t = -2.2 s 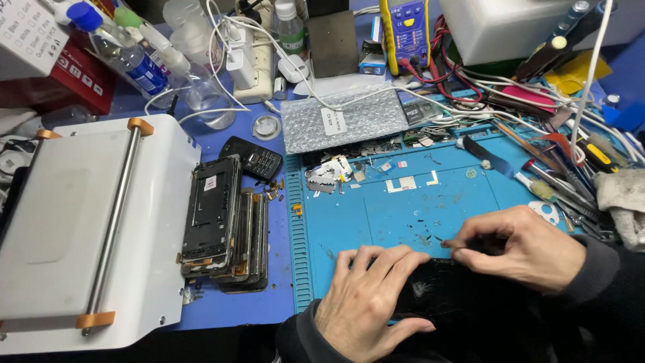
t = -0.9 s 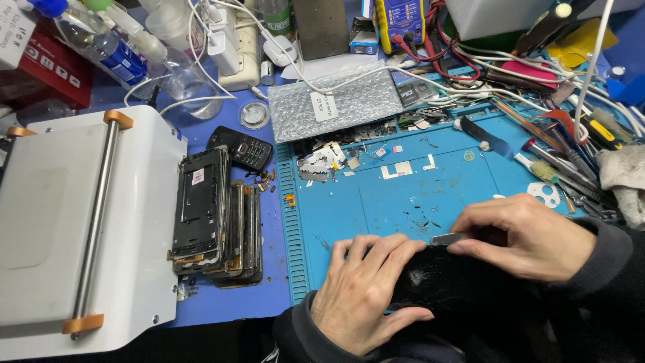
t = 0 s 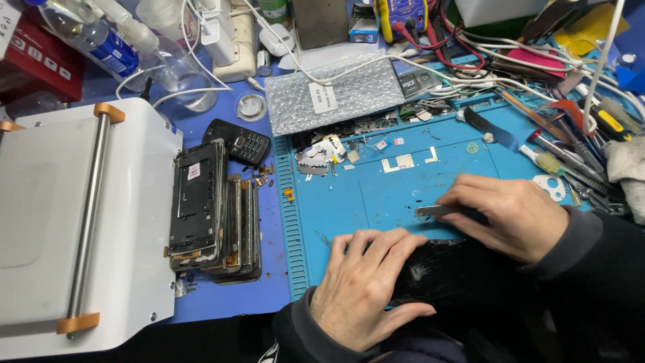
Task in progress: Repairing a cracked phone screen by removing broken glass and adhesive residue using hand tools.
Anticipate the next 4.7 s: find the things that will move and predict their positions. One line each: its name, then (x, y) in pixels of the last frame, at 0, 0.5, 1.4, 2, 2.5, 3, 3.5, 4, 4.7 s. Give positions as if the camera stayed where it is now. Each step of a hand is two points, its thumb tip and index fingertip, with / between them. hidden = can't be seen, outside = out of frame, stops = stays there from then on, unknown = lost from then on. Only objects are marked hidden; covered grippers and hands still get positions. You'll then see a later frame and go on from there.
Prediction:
black phone with cracked screen: (439, 272) (448, 274) (446, 265) stops
metal scalpel: (448, 211) (463, 220) (523, 200) (495, 203) (496, 203) (498, 206) (499, 195) (479, 191) (535, 208)
left hand: (428, 316)/(417, 237) (429, 313)/(419, 240) (435, 310)/(420, 232) (432, 305)/(425, 232) (431, 303)/(425, 231) (430, 304)/(427, 234) (433, 308)/(426, 234) (432, 310)/(426, 236) (439, 307)/(425, 233)
right hand: (442, 226)/(438, 205) (466, 227)/(446, 212) (538, 175)/(530, 197) (495, 189)/(494, 197) (492, 188)/(492, 204) (496, 191)/(494, 195) (502, 174)/(496, 202) (484, 177)/(473, 202) (536, 183)/(521, 220)

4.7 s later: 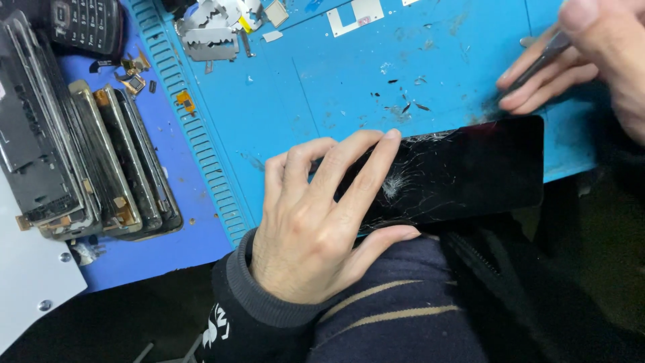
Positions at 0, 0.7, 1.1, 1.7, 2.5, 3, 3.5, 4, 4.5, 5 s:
metal scalpel: (552, 50) (511, 57) (501, 56) (506, 56) (498, 55) (494, 55) (495, 55) (502, 50) (519, 39) (516, 32)
right hand: (571, 3)/(523, 72) (508, 47)/(500, 37) (493, 55)/(500, 38) (491, 65)/(502, 61) (487, 67)/(498, 41) (480, 66)/(488, 41) (481, 63)/(491, 38) (485, 62)/(492, 38) (521, 14)/(505, 42) (495, 35)/(502, 38)

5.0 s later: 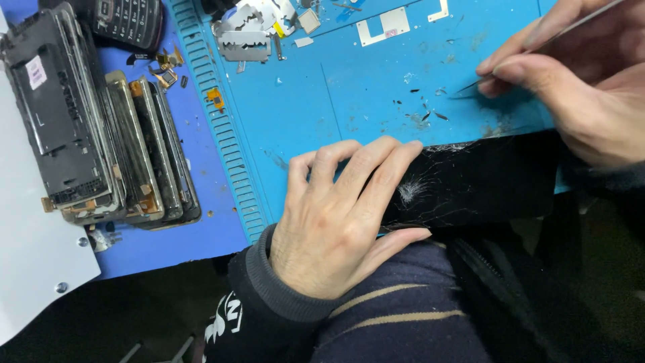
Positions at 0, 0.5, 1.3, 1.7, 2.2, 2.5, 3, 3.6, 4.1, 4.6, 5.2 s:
metal scalpel: (534, 48) (561, 68) (524, 65) (519, 67) (525, 67) (521, 67) (532, 68) (545, 51) (573, 92) (632, 5) (616, 17)
left hand: (421, 240)/(412, 143) (423, 239)/(414, 142) (432, 237)/(415, 138) (426, 235)/(412, 139) (422, 233)/(427, 141) (420, 231)/(427, 142) (424, 234)/(424, 140) (423, 237)/(423, 141) (425, 242)/(425, 143) (419, 246)/(415, 143) (417, 245)/(399, 148)
right hand: (514, 50)/(521, 53) (524, 71)/(524, 77) (511, 72)/(512, 50) (501, 76)/(505, 70) (511, 76)/(518, 70) (505, 77)/(518, 68) (513, 77)/(528, 57) (521, 55)/(509, 58) (501, 103)/(498, 100) (542, 40)/(560, 23) (529, 66)/(537, 51)

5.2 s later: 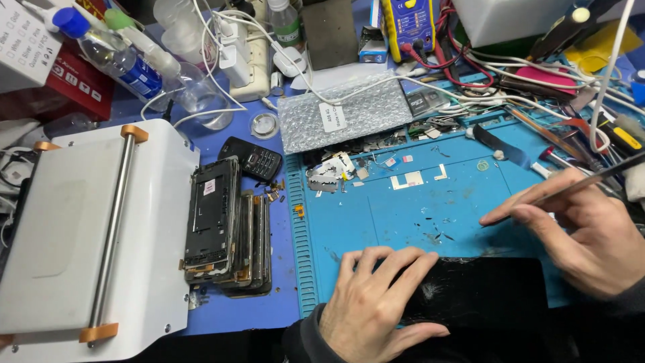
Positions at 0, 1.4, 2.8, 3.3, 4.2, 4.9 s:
black phone with cracked screen: (459, 290) (466, 280) stops
metal scalpel: (564, 192) (523, 219) (512, 221) (511, 220) stops
left hand: (444, 335)/(428, 256) (457, 325)/(438, 251) (451, 319)/(440, 250) stops
right hand: (518, 214)/(521, 205) (518, 214)/(512, 221) (506, 218)/(502, 232) (502, 220)/(501, 237) (499, 219)/(503, 236) (502, 220)/(504, 233)

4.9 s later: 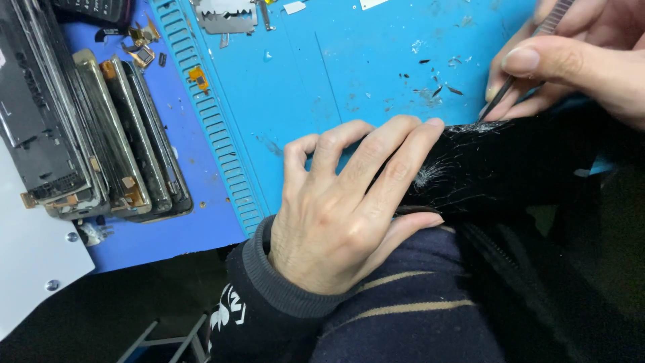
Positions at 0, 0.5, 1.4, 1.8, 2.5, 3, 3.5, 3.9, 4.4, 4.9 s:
metal scalpel: (535, 42) (532, 43) (542, 43) (536, 44) (530, 44) (552, 40) (545, 45) (540, 45) (551, 40) (543, 46)
right hand: (518, 53)/(514, 74) (512, 57)/(515, 80) (525, 52)/(538, 60) (516, 55)/(519, 71) (516, 54)/(518, 70) (534, 40)/(530, 70) (527, 57)/(523, 75) (525, 60)/(536, 59) (530, 50)/(528, 65) (526, 55)/(533, 56)

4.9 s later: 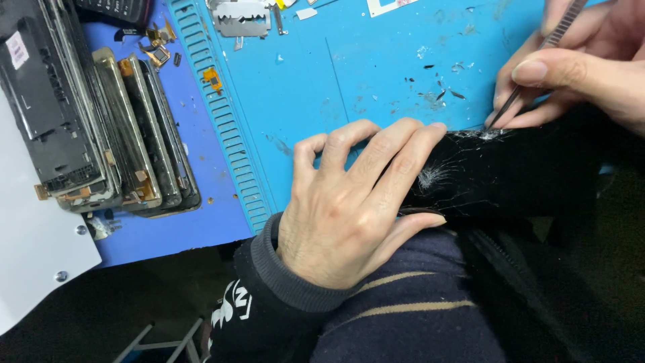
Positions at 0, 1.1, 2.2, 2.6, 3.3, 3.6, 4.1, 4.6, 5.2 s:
metal scalpel: (542, 54) (541, 54) (571, 77) (573, 63) (569, 62) (577, 56) (568, 60) (562, 64) (559, 65)
right hand: (527, 62)/(533, 64) (524, 67)/(548, 65) (556, 89)/(540, 92) (554, 77)/(570, 42) (550, 77)/(565, 41) (560, 64)/(554, 58) (550, 68)/(560, 39) (540, 78)/(559, 47) (536, 77)/(557, 46)

